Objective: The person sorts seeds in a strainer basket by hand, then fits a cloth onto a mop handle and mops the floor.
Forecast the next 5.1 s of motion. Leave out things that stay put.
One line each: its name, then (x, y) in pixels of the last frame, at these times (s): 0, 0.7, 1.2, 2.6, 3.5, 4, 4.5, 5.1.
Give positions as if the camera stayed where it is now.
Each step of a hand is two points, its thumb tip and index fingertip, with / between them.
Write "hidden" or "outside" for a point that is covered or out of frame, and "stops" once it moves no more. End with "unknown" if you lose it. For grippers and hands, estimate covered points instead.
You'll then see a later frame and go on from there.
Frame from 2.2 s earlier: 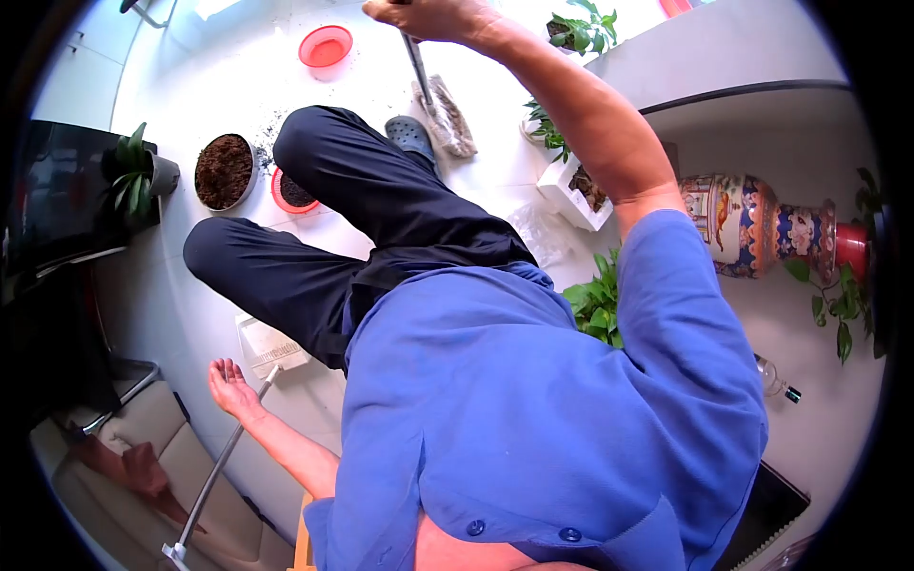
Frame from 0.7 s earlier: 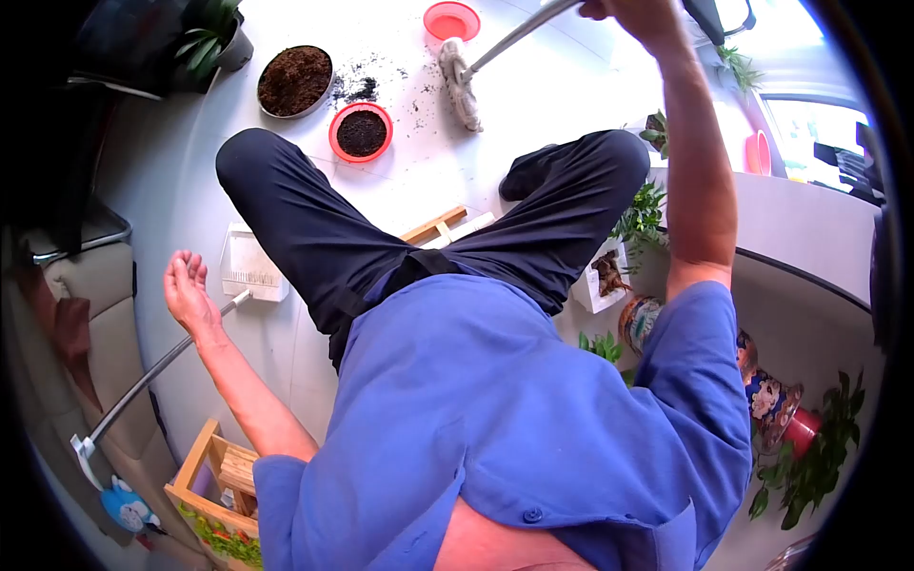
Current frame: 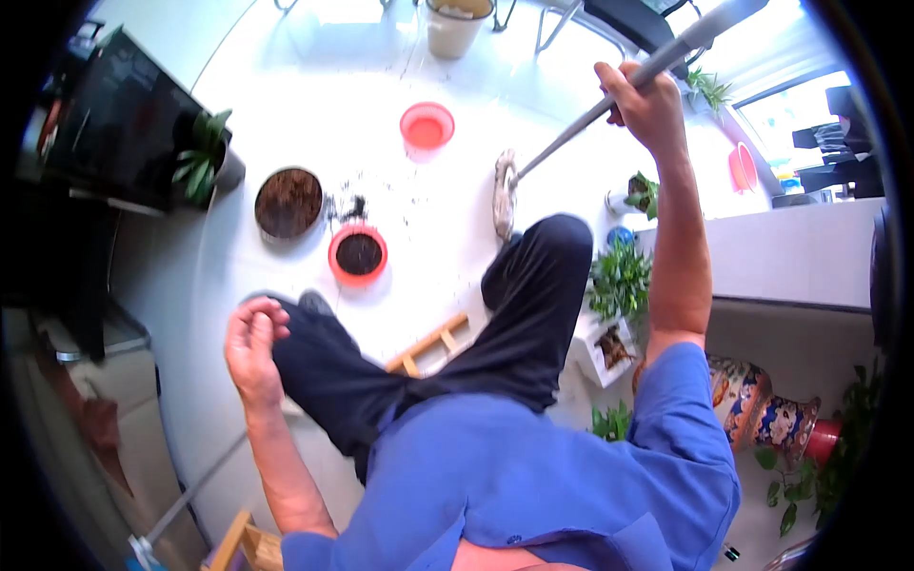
mop with metal handle and cloth head: (560, 141) (636, 111) (738, 105) (583, 10) outside (609, 0) (595, 29) (585, 4)
left hand: (275, 327)/(282, 317) (393, 190)/(396, 202) (450, 4)/(442, 37) (578, 130)/(577, 146) (572, 132)/(573, 147) (564, 132)/(565, 147) (555, 126)/(555, 141) (557, 133)/(558, 146)
right hand: (605, 78)/(614, 106) (674, 129)/(645, 125) (765, 146)/(767, 153) (608, 31)/(601, 30) outside/(611, 0) (642, 15)/(629, 16) (669, 53)/(653, 57) (643, 25)/(624, 25)

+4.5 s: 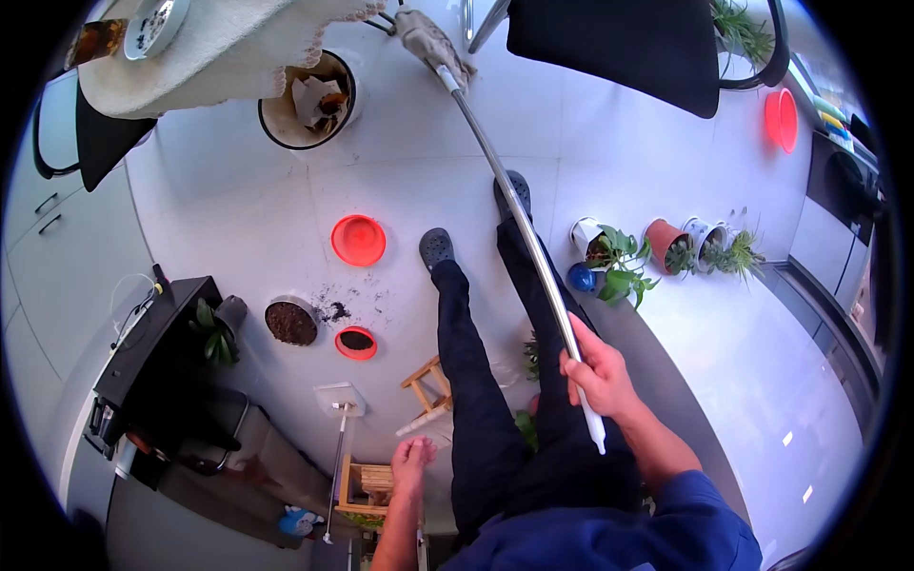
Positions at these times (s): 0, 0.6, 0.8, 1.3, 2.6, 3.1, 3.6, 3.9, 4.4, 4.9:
mop with metal handle and cloth head: (507, 186) (478, 155) (473, 151) (464, 166) (397, 377) (383, 344) (367, 320) (338, 401) (218, 364) (266, 327)
left hand: (418, 439)/(423, 436) (422, 435)/(427, 432) (428, 433)/(433, 430) (424, 430)/(430, 427) (405, 470)/(411, 465) (460, 489)/(465, 481) (451, 492)/(456, 483) (455, 489)/(459, 480) (464, 489)/(469, 482) (502, 487)/(508, 478)
right hand: (576, 365)/(573, 317) (576, 274)/(553, 224) (542, 230)/(522, 183) (565, 300)/(545, 262) (477, 442)/(475, 381) (477, 356)/(487, 358) (416, 337)/(427, 350) (365, 408)/(374, 414) (255, 377)/(267, 372) (360, 366)/(362, 364)

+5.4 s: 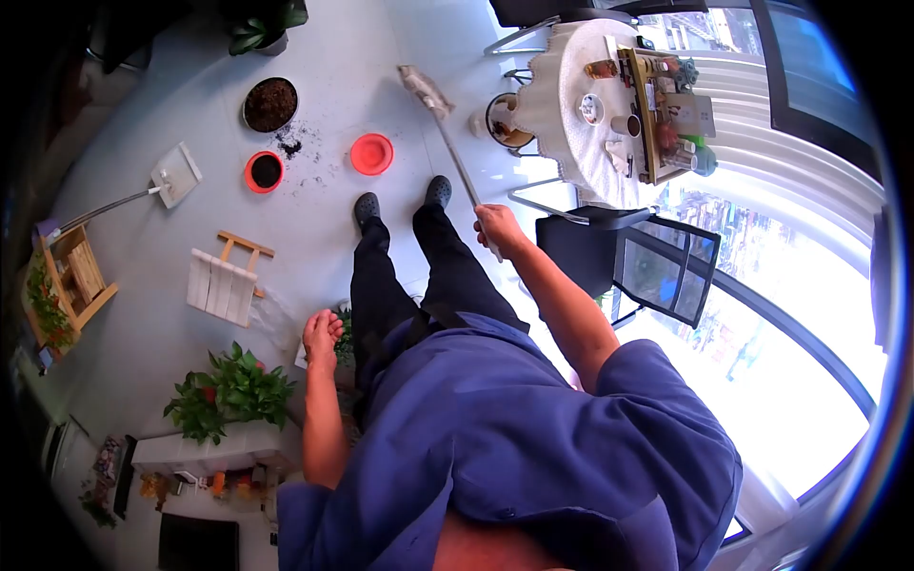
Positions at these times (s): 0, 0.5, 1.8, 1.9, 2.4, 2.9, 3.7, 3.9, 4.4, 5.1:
mop with metal handle and cloth head: (453, 153) (428, 158) (427, 60) (439, 51) (498, 41) (457, 59) (454, 74) (450, 75) (424, 91) (442, 118)
left hand: (324, 313)/(327, 313) (319, 324)/(322, 324) (380, 260)/(383, 261) (383, 264)/(386, 264) (392, 329)/(390, 326) (386, 323)/(382, 320) (382, 310)/(384, 310) (379, 301)/(383, 300) (392, 319)/(395, 316) (397, 338)/(401, 335)
right hand: (475, 206)/(471, 218) (464, 194)/(461, 204) (479, 84)/(491, 90) (498, 75)/(510, 81) (497, 75)/(499, 83) (456, 93)/(460, 98) (452, 108)/(454, 111) (485, 105)/(487, 113) (439, 122)/(442, 125) (462, 144)/(469, 146)

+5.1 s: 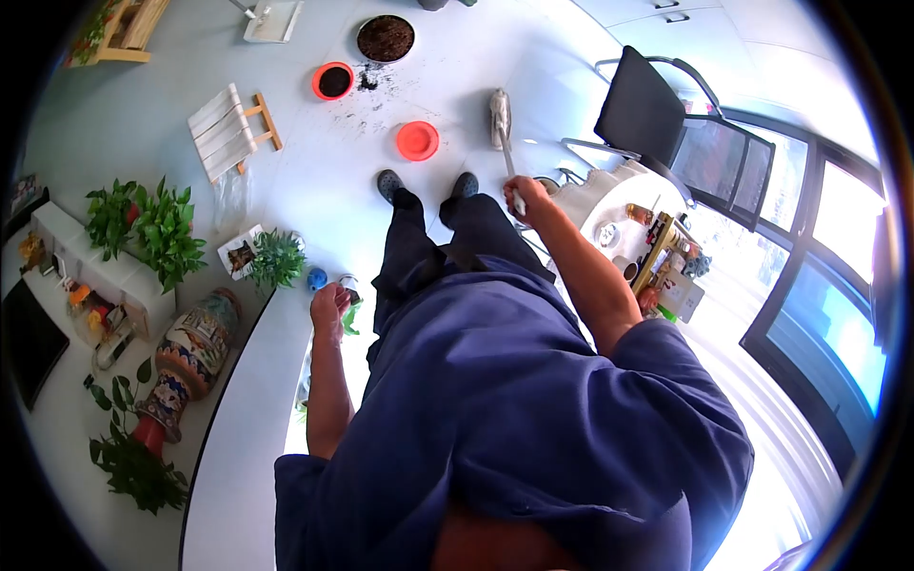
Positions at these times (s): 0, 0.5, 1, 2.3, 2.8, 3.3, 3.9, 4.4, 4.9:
mop with metal handle and cloth head: (507, 151) (487, 150) (495, 185) (413, 219) (345, 229) (281, 197) (324, 199) (231, 207) (232, 218)
left hand: (333, 285)/(337, 286) (358, 311)/(360, 309) (375, 328)/(376, 325) (310, 336)/(316, 335) (313, 344)/(318, 340) (350, 373)/(356, 370) (337, 339)/(344, 337) (302, 344)/(309, 340) (296, 343)/(303, 340)
right hand: (505, 180)/(508, 186) (505, 174)/(501, 180) (501, 195)/(495, 202) (455, 256)/(447, 261) (444, 270)/(450, 275) (335, 196)/(349, 200) (402, 204)/(414, 197) (276, 204)/(284, 194) (277, 218)/(285, 210)

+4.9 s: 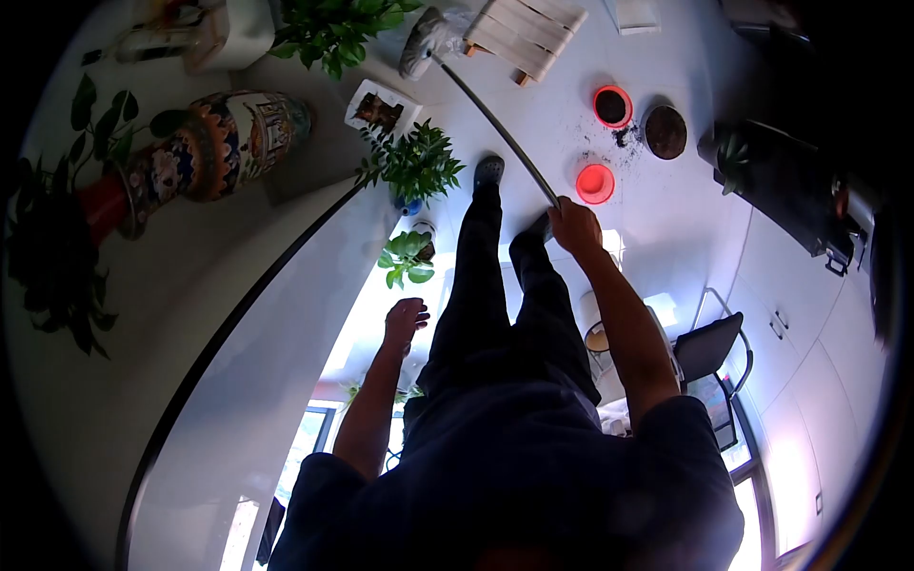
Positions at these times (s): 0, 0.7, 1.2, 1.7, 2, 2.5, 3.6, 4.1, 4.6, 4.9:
mop with metal handle and cloth head: (500, 128) (566, 185) (591, 216) (592, 202) (592, 199) (596, 201) (618, 197) (628, 168) (615, 88) (616, 45)
wooden folding stool with white strap seat: (524, 36) (524, 36) (524, 36) (524, 36) (529, 35) (530, 29) (538, 21) (510, 1) outside outside
left hand: (418, 300)/(421, 300) (427, 285)/(428, 287) (442, 220)/(439, 224) (524, 86)/(513, 89) (524, 51)/(518, 48) (527, 32)/(532, 26) (548, 41)/(557, 42) (514, 28)/(522, 28) (489, 11)/(496, 9) (490, 13)/(497, 11)
right hand: (554, 205)/(562, 205) (607, 272)/(613, 270) (628, 304)/(627, 307) (624, 268)/(628, 272) (635, 260)/(638, 265) (634, 265)/(637, 269) (636, 273)/(638, 280) (642, 235)/(640, 241) (624, 171)/(625, 176) (616, 75)/(617, 80)

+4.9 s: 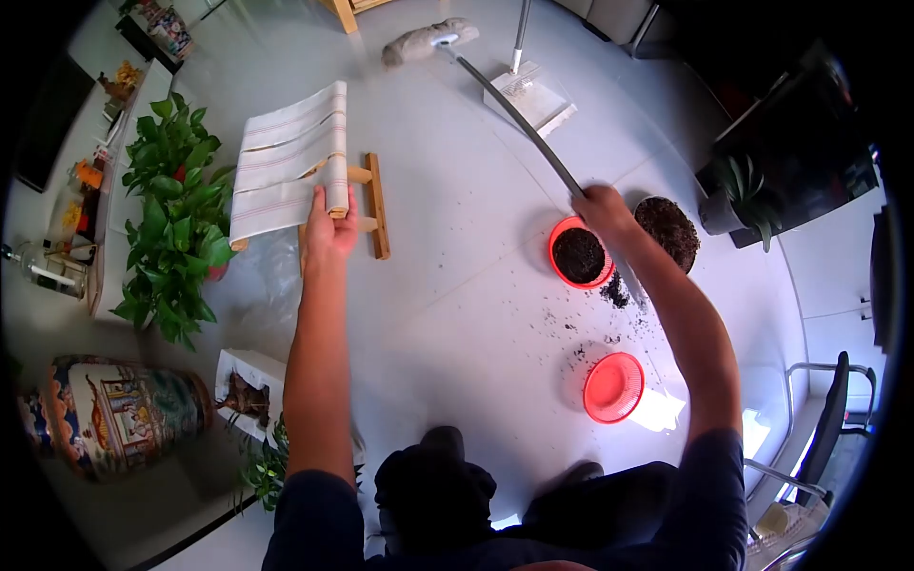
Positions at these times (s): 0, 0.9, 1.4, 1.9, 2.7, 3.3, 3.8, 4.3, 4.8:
mop with metal handle and cloth head: (531, 134) (560, 276) (614, 369) (623, 408) (625, 415) (646, 423) (647, 396) (653, 431) (696, 322)
wooden folding stool with white strap seat: (301, 166) (309, 188) (310, 194) (307, 202) (315, 209) (349, 225) (381, 223) (408, 277) (408, 277)
left hand: (317, 190)/(331, 184) (316, 193)/(336, 189) (313, 189)/(337, 185) (312, 187)/(333, 184) (313, 191)/(333, 187) (334, 217)/(354, 214) (348, 232)/(370, 231) (434, 289)/(437, 290) (390, 345)/(386, 341)
right hand: (563, 188)/(568, 197) (645, 382)/(632, 352) (736, 484)/(726, 462) (734, 516)/(732, 509) (733, 503)/(741, 504) (770, 480)/(777, 485) (741, 449)/(749, 458) (761, 512)/(765, 520) (764, 490)/(755, 501)

